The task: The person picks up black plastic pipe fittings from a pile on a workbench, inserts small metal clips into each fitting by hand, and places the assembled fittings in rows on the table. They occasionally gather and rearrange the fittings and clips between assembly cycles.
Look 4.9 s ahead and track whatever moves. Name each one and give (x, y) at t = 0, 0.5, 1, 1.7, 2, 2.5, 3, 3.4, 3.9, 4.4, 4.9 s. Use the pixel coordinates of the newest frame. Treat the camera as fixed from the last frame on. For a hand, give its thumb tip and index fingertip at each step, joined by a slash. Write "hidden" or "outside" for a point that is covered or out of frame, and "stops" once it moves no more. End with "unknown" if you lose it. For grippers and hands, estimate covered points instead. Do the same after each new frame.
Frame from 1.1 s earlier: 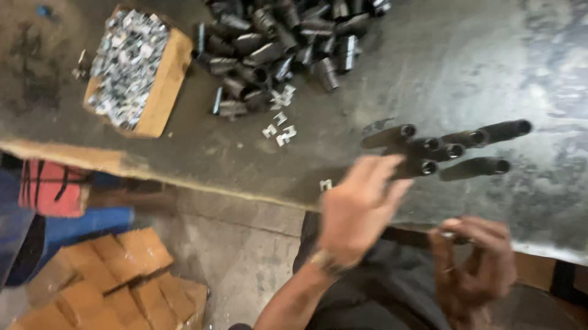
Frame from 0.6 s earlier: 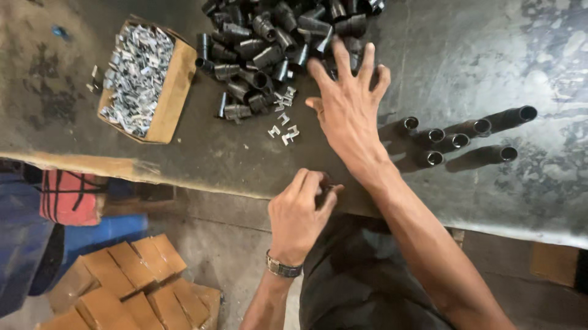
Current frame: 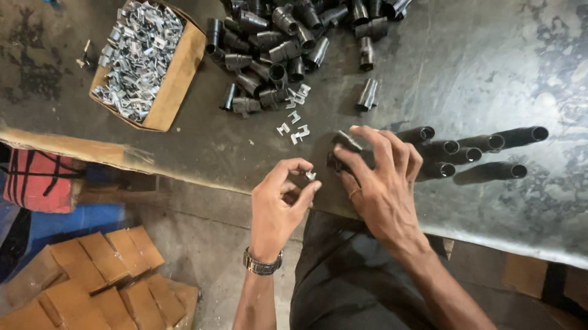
black plastic pipe fitting: (337, 162) (380, 224) (390, 228) (378, 226) (379, 188) (422, 166) stops
black plastic pipe fitting: (347, 142) (348, 145) (348, 145) (348, 145) (348, 145) (346, 140) (359, 200) (365, 212) (367, 212) (363, 212) (396, 171)
small metal clip: (311, 174) (347, 218) (360, 225) hidden hidden hidden hidden hidden hidden hidden hidden
small metal clip: (283, 129) (283, 129) (283, 129) (283, 129) (283, 129) (287, 128) (309, 154) (329, 178) (359, 213) (364, 211) hidden
small metal clip: (297, 138) (297, 138) (297, 138) (297, 138) (297, 138) (297, 138) (301, 158) stops
left hand: (317, 182)/(308, 168) (348, 225)/(341, 209) (359, 232)/(352, 216) (384, 240)/(374, 213) (387, 196)/(380, 177) (297, 147)/(287, 130) (304, 171)/(299, 151) (315, 178)/(312, 175) (355, 224)/(354, 215) (370, 227)/(363, 197) (405, 179)/(403, 154)
right hand: (344, 178)/(339, 149) (366, 232)/(376, 206) (387, 235)/(383, 217) (383, 231)/(387, 208) (398, 231)/(439, 214) (338, 177)/(343, 138) (350, 209)/(361, 177) (345, 231)/(352, 196) (356, 227)/(366, 190) (363, 225)/(369, 194) (396, 232)/(410, 223)

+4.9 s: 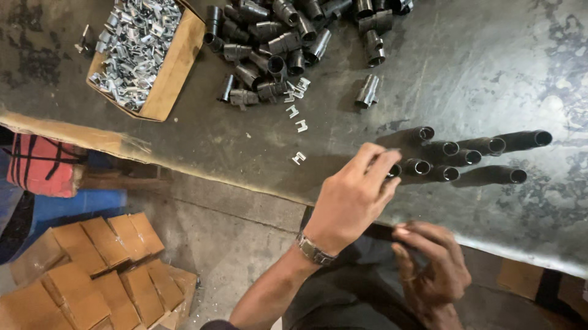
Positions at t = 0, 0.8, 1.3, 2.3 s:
black plastic pipe fitting: (367, 91) (342, 128) (319, 206) (340, 220)
small metal clip: (299, 158) (289, 178) (297, 188) (334, 222)
left hand: (400, 179)/(399, 154) (298, 179)/(289, 175) (306, 198)/(297, 180) (347, 232)/(331, 208)
right hand: (389, 232)/(403, 224) (331, 154)/(326, 126) (326, 218)/(325, 186) (344, 222)/(350, 203)

